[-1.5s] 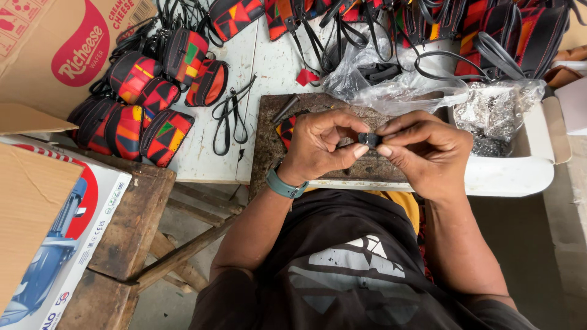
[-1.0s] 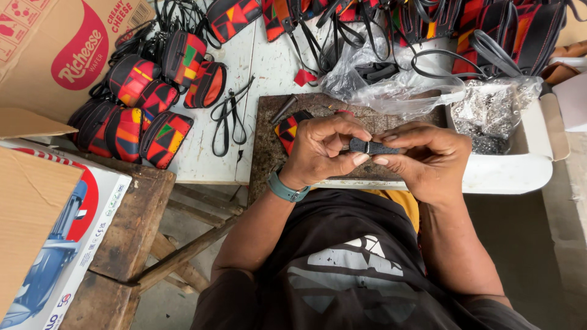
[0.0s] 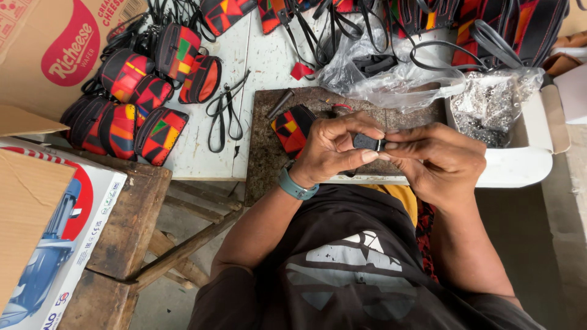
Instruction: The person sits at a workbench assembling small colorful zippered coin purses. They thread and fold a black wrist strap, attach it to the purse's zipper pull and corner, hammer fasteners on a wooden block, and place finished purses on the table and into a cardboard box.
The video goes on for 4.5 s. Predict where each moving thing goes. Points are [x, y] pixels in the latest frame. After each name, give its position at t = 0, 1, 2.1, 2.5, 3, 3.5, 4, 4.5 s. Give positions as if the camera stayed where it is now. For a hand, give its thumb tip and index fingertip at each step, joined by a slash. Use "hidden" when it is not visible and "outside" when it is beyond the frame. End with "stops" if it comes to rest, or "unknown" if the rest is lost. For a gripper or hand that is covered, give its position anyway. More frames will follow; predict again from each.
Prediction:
colorful zippered coin purse: [293, 129] [285, 124] [277, 125] [302, 113] [372, 122] [374, 123] [367, 117] [320, 131]
black wrist strap with tab: [370, 143] [350, 116] stops
left hand: [373, 157]/[380, 137] [266, 139]/[269, 114] [284, 119]/[268, 108] [306, 105]/[289, 97] [383, 107]/[361, 92] [386, 117]/[367, 99] [376, 123]/[359, 103] [324, 135]/[314, 116]
right hand: [386, 151]/[396, 146] [468, 108]/[468, 101] [498, 85]/[500, 86] [482, 83]/[489, 78] [391, 120]/[414, 106] [391, 128]/[424, 105] [387, 125]/[414, 105] [490, 91]/[494, 89]

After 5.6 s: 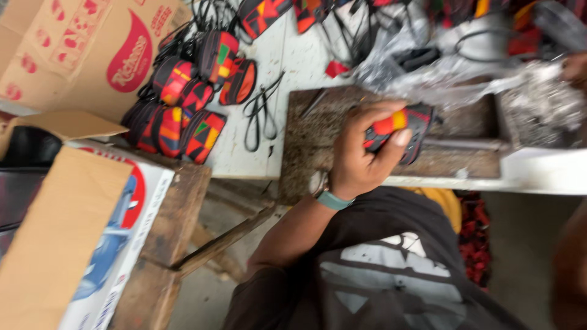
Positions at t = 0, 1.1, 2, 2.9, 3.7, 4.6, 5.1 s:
colorful zippered coin purse: [400, 131] [391, 122] [404, 133] [339, 128] [379, 102] [377, 109] [388, 73]
black wrist strap with tab: hidden hidden hidden [487, 105] [405, 165] [369, 189] [373, 165]
left hand: [407, 133]/[390, 111] [398, 122]/[377, 98] [412, 103]/[409, 78] [330, 148]/[333, 145] [372, 122]/[371, 131] [370, 131]/[374, 126] [384, 85]/[378, 96]
right hand: [530, 82]/[530, 80] [424, 120]/[435, 106] [449, 111]/[449, 69] [450, 85]/[453, 73] [393, 124]/[414, 120] [558, 115]/[561, 114] [543, 111]/[550, 107]

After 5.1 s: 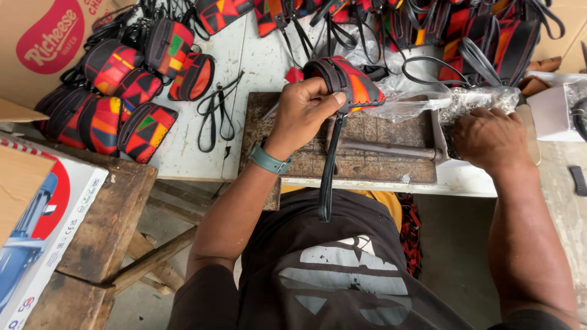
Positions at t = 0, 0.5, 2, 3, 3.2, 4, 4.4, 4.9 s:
colorful zippered coin purse: [347, 84] [346, 90] [349, 92] [349, 114] [348, 119] [348, 126] [356, 122] [357, 124]
black wrist strap with tab: [329, 170] [318, 165] [390, 180] [328, 90] [335, 89] [339, 93] [341, 83] [343, 89]
left hand: [342, 96]/[335, 105] [337, 98]/[337, 102] [373, 142]/[382, 131] [338, 116]/[341, 105] [342, 118]/[345, 111] [346, 120]/[347, 118] [343, 117]/[339, 120] [346, 108]/[343, 112]
right hand: [459, 131]/[464, 128] [463, 129]/[464, 129] [388, 138]/[398, 108] [356, 124]/[372, 100] [355, 117]/[364, 103] [357, 125]/[360, 116] [435, 126]/[438, 121] [465, 140]/[462, 140]

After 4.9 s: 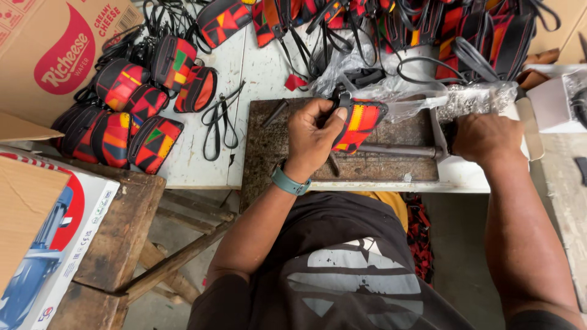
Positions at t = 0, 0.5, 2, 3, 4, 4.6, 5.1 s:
colorful zippered coin purse: [356, 125] [354, 118] [376, 136] [362, 132] [363, 135] [356, 135] [373, 115]
black wrist strap with tab: [340, 93] [334, 91] [358, 107] [342, 104] [343, 106] [341, 105] [336, 108]
left hand: [344, 110]/[341, 114] [342, 113]/[339, 114] [363, 130]/[361, 130] [348, 124]/[346, 123] [349, 127]/[349, 125] [345, 127]/[342, 125] [356, 134]/[355, 127]
right hand: [467, 137]/[465, 137] [463, 131]/[461, 130] [455, 134]/[462, 128] [461, 93]/[459, 95] [455, 118]/[454, 115] [373, 143]/[376, 141] [368, 134]/[396, 119]

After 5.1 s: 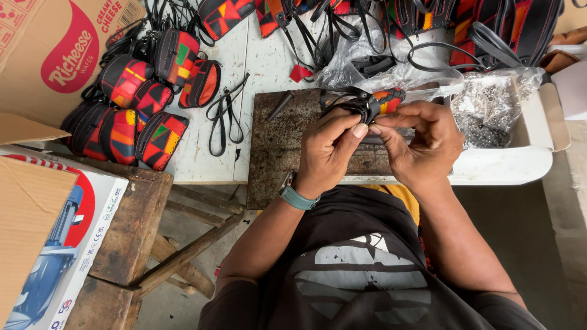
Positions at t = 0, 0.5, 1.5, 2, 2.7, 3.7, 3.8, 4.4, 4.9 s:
colorful zippered coin purse: [381, 105] [384, 107] [366, 138] [347, 206] [289, 222] [287, 211] [287, 211] [290, 209] [290, 204]
black wrist strap with tab: [341, 99] [338, 101] [346, 106] [358, 147] [321, 195] [310, 181] [310, 181] [322, 182] [320, 178]
metal claw hammer: [397, 138] [397, 138] [397, 138] [397, 138] [397, 138] [397, 138] [397, 138] [375, 133] [436, 83]
metal rivet punch: [279, 105] [279, 105] [279, 105] [279, 105] [276, 93] [273, 189] [277, 189] [281, 186] [283, 181]
left hand: [363, 127]/[362, 119] [368, 135]/[366, 126] [347, 131]/[353, 125] [347, 167]/[353, 171] [282, 97]/[275, 97] [284, 193]/[281, 184] [286, 194]/[283, 185] [287, 195]/[284, 184] [287, 190]/[284, 184]
right hand: [375, 126]/[406, 109] [381, 129]/[417, 112] [382, 139]/[387, 105] [364, 218]/[366, 187] [307, 236]/[310, 224] [305, 221]/[297, 207] [307, 220]/[298, 207] [375, 144]/[382, 131] [367, 108]/[378, 92]

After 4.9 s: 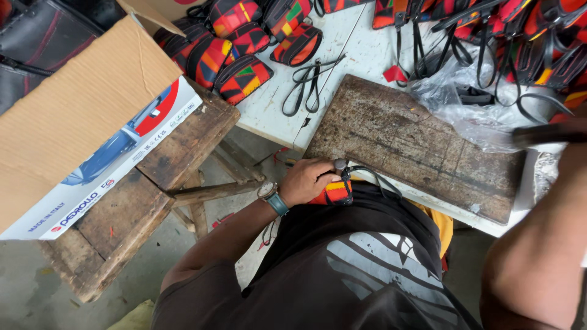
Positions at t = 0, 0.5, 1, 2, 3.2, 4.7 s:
colorful zippered coin purse: [334, 191] [334, 192] [328, 194] [320, 193] [321, 187] [331, 183]
black wrist strap with tab: [374, 179] [378, 182] [364, 168] [295, 164] hidden [274, 164]
metal claw hammer: [548, 135] [440, 137] [451, 162] [451, 162] [451, 162] [513, 105]
metal rivet punch: [340, 166] [333, 165] [332, 169] [305, 175] [298, 146] [329, 163]
left hand: [337, 177]/[336, 170] [337, 175]/[337, 168] [337, 185]/[341, 177] [299, 174]/[305, 168] [313, 163]/[312, 149] [333, 173]/[331, 164]
right hand: [472, 130]/[487, 120] [448, 157]/[451, 135] [383, 171]/[378, 162] [334, 213]/[340, 191] [333, 207]/[328, 190] [480, 123]/[490, 120]

